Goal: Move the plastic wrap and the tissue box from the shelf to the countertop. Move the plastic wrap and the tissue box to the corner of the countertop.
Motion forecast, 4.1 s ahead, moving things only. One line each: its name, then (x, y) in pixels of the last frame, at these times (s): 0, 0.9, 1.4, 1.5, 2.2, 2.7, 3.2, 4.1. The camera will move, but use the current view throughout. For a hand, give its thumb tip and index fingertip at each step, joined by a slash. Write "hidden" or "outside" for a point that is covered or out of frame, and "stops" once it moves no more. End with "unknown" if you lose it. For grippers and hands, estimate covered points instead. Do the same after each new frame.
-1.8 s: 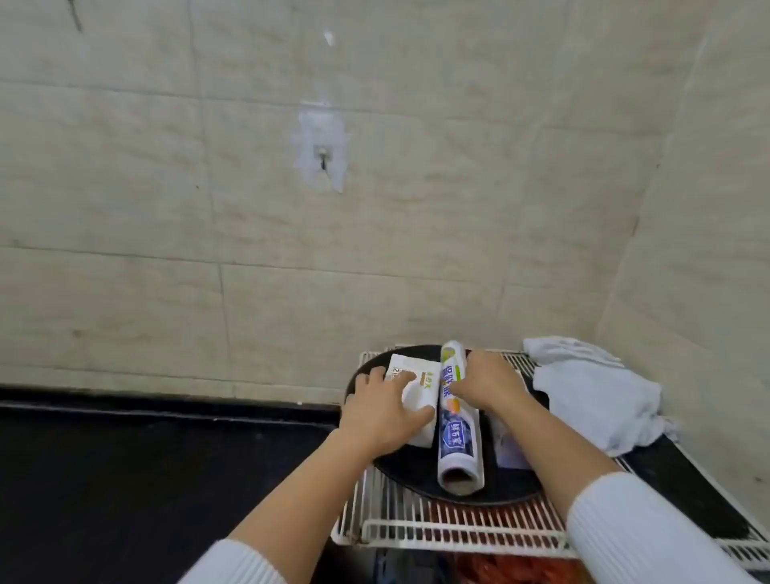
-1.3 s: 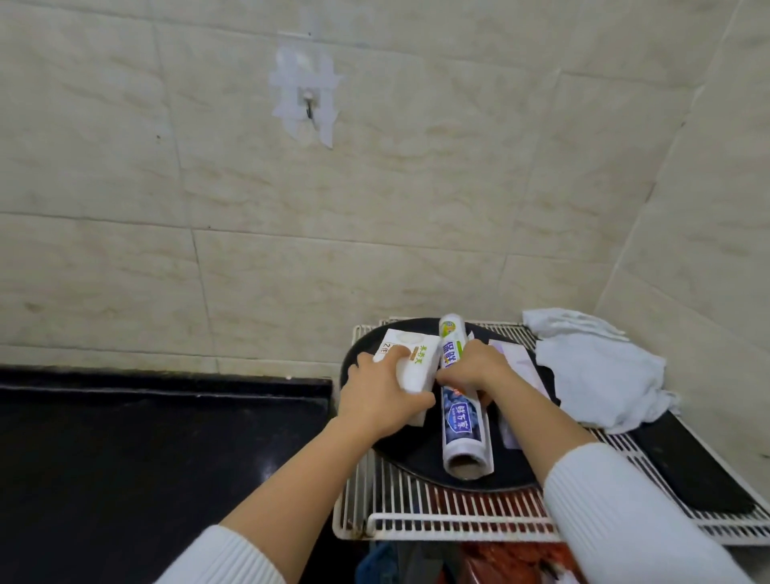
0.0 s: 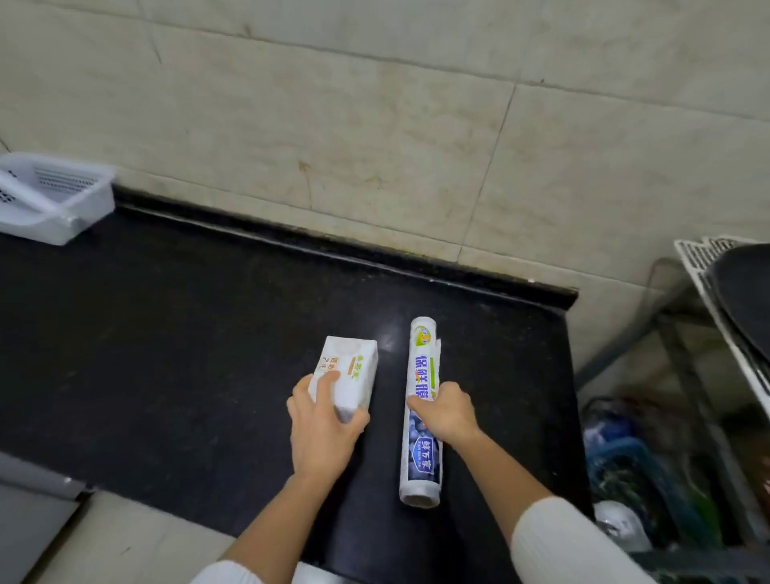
thick plastic wrap roll: (421, 411) (396, 418) stops
printed plastic wrap sleeve: (421, 415) (395, 423) (395, 423) (395, 423) (395, 423) (395, 423) (395, 423) (398, 415)
purple and white carton: outside outside outside outside outside (594, 320) (460, 406) (464, 406)
left hand: (360, 409)/(335, 372) (459, 345)/(455, 321) outside outside outside (509, 384)/(498, 365) (309, 446)/(290, 421) (363, 400)/(326, 362)
right hand: (412, 400)/(423, 402) (511, 337)/(532, 332) outside outside outside (602, 325)/(604, 281) (442, 417)/(473, 387) (382, 409)/(419, 393)

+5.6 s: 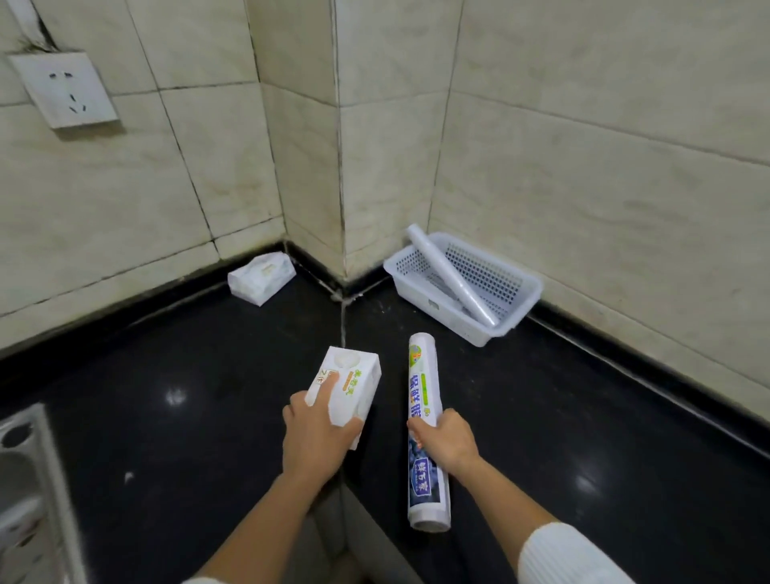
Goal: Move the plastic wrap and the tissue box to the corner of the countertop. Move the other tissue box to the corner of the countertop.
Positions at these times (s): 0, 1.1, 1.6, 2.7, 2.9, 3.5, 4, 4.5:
white rectangular tissue pack: (344, 388) (297, 300) (290, 281) hidden hidden hidden hidden (286, 287)
thick plastic wrap roll: (425, 430) (372, 351) (371, 351) hidden hidden hidden (372, 351) (372, 351)
printed plastic wrap sleeve: (425, 434) (371, 353) (370, 352) hidden hidden hidden (373, 352) (373, 352)
left hand: (356, 416)/(330, 369) (295, 323)/(284, 289) (290, 297)/(282, 272) outside outside outside outside outside
right hand: (410, 422)/(426, 431) (353, 339)/(387, 332) (351, 333)/(388, 327) outside outside outside outside outside

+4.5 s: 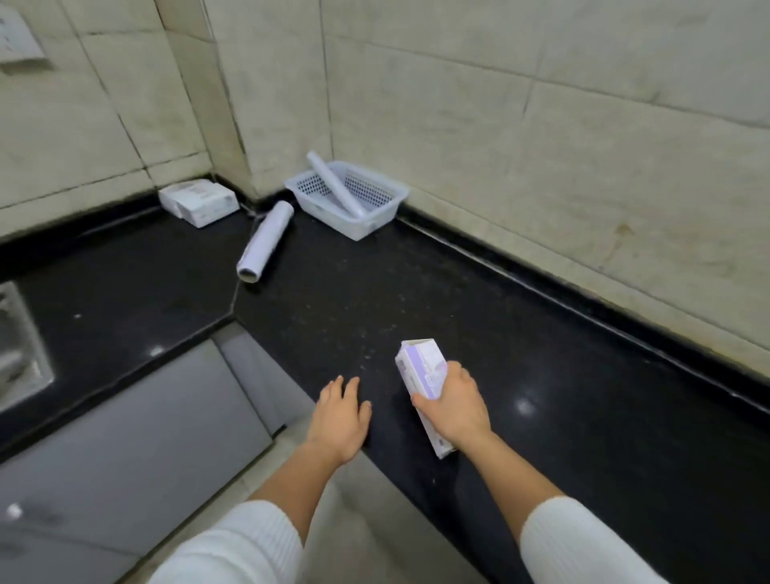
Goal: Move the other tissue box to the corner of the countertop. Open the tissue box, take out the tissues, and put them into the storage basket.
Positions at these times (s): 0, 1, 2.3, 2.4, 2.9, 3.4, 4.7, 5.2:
purple and white carton: (427, 394) (297, 240) (269, 188) (269, 187) (266, 180) (263, 178) (269, 199) (271, 195)
bundle of clear bags with blue strips: hidden hidden hidden hidden hidden hidden (270, 170) (287, 175)
left hand: (365, 395)/(351, 371) (264, 234)/(270, 229) (262, 211)/(264, 181) (262, 210)/(264, 178) (265, 208)/(264, 170) (258, 205)/(261, 167) (250, 216)/(271, 185) (251, 213)/(273, 185)
right hand: (413, 393)/(441, 372) (285, 236)/(306, 229) (304, 149)/(307, 150) (304, 152)/(303, 143) (273, 157)/(268, 156) (273, 156)/(267, 154) (265, 180)/(264, 173) (283, 187)/(286, 193)

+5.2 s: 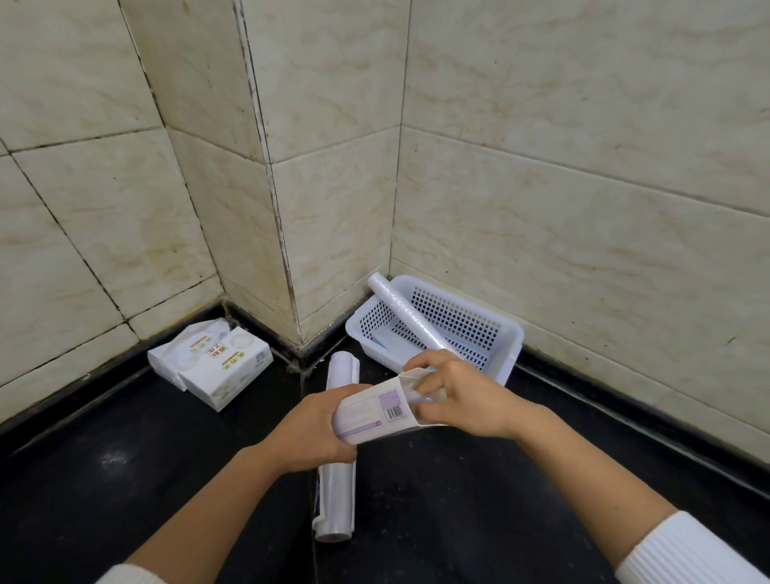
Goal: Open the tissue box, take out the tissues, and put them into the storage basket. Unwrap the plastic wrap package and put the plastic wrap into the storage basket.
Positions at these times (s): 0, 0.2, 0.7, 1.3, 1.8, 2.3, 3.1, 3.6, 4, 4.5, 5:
thick plastic wrap roll: (338, 458) (338, 458) (338, 458) (338, 458) (338, 458) (338, 458) (338, 458) (338, 458) (339, 442) (342, 443) (352, 451)
printed plastic wrap sleeve: (338, 461) (338, 461) (338, 461) (338, 461) (338, 461) (338, 461) (338, 461) (338, 461) (339, 444) (341, 448) (345, 455)
purple and white carton: (379, 409) (362, 398) (380, 399) (394, 396) (403, 394) (467, 479) (456, 475) stops
bundle of clear bags with blue strips: (421, 390) (435, 376) (445, 385) (444, 400) (494, 341) (441, 357) (430, 366) (437, 368) stops
thin shiny plastic wrap roll: (413, 319) (413, 319) (413, 319) (413, 319) (413, 319) (413, 319) (413, 319) (423, 300) (435, 317) stops
left hand: (354, 454)/(381, 390) (344, 439)/(366, 375) (355, 434)/(377, 372) (360, 420)/(379, 366) (371, 424)/(383, 367) (437, 491)/(453, 451) (404, 364)/(410, 343) (375, 370)/(377, 338) (324, 431)/(310, 419) (323, 453)/(335, 443) (349, 457)/(350, 440)
right hand: (413, 409)/(412, 411) (461, 375)/(471, 384) (428, 389)/(427, 381) (444, 418)/(444, 412) (519, 365)/(509, 353) (453, 362)/(451, 362) (443, 367)/(456, 368) (442, 347)/(453, 340) (357, 413)/(361, 420) (341, 415)/(361, 426) (339, 432)/(351, 444)

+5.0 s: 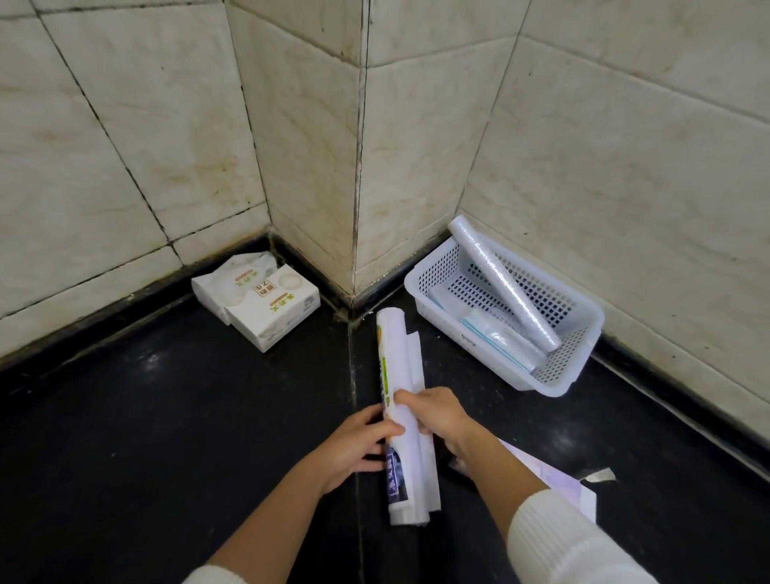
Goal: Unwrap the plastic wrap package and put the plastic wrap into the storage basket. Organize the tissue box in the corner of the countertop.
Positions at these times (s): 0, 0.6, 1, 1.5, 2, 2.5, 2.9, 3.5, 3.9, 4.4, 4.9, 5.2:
white rectangular tissue pack: (276, 307) (276, 307) (276, 307) (276, 307) (276, 307) (276, 307) (276, 307) (275, 305) (277, 309) (267, 300) (266, 286) (264, 284)
crumpled white tissue pack: (232, 282) (232, 282) (232, 282) (232, 282) (232, 282) (232, 282) (232, 282) (232, 282) (247, 280) (241, 260) (256, 257) (254, 257)
thick plastic wrap roll: (401, 415) (440, 386) (504, 344) (508, 274) (485, 284) (488, 287) (486, 281) (496, 285) stops
printed plastic wrap sleeve: (397, 421) (468, 426) (426, 407) (426, 360) stops
left hand: (405, 427)/(403, 407) (443, 402)/(435, 380) (423, 425)/(410, 396) (447, 301)/(428, 268) (450, 305)/(423, 272) (450, 305)/(425, 275) (428, 292)/(415, 266) (229, 325)/(223, 307) (218, 313)/(229, 299) (192, 266)/(197, 257) (218, 282)/(224, 274) (216, 283)/(227, 254)
right hand: (393, 398)/(400, 408) (438, 372)/(430, 370) (502, 327)/(487, 328) (491, 269)/(513, 268) (479, 293)/(492, 273) (481, 295)/(495, 277) (469, 273)/(486, 259) (282, 321)/(286, 298) (282, 324)/(268, 289) (275, 309)/(271, 281) (267, 289)/(276, 274) (283, 292)/(288, 281)

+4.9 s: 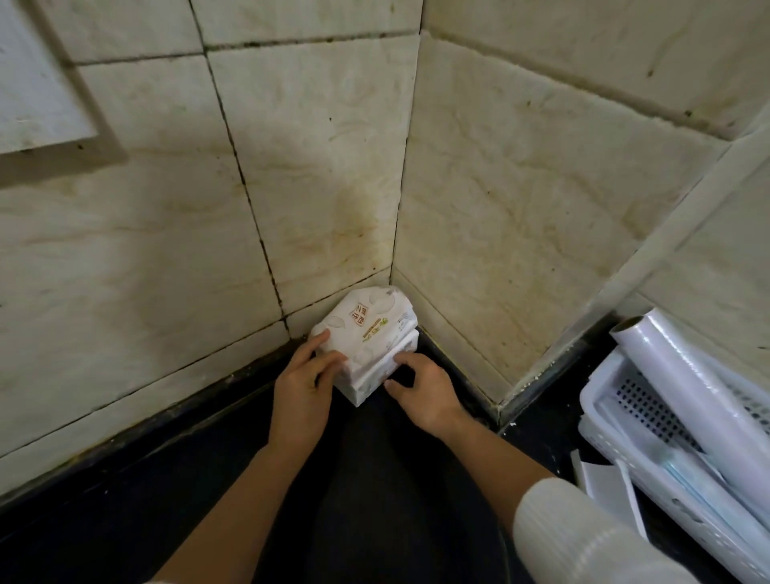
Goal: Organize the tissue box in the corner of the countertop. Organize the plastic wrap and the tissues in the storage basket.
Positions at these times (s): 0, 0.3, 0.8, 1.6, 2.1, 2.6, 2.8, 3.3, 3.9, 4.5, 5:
thick plastic wrap roll: (704, 406) (704, 406) (704, 406) (712, 414) outside (737, 390) (739, 394) (766, 399) stops
bundle of clear bags with blue strips: (715, 500) (715, 500) (715, 500) (715, 500) (715, 500) (715, 500) (715, 500) (715, 500) (699, 501) (627, 430) (708, 477)
small roll of clear bags: (638, 436) (638, 436) (638, 436) (638, 436) (638, 436) (638, 436) (638, 436) (646, 447) (641, 458) (702, 371) (762, 448)
left hand: (332, 370)/(339, 360) (335, 379)/(354, 343) (617, 479)/(648, 462) (648, 445)/(637, 395) (668, 374)/(700, 345) (656, 382)/(672, 369) (656, 388)/(674, 373) (628, 431)/(648, 411) (622, 457)/(616, 443) (660, 380)/(662, 361) (704, 453)/(728, 440)
right hand: (387, 380)/(394, 357) (414, 396)/(417, 377) (725, 462)/(721, 471) (695, 432)/(712, 397) outside (722, 401)/(738, 393) (732, 404)/(745, 405) (728, 455)/(715, 462) (698, 519)/(699, 495) (617, 434)/(615, 423) outside/(733, 465)

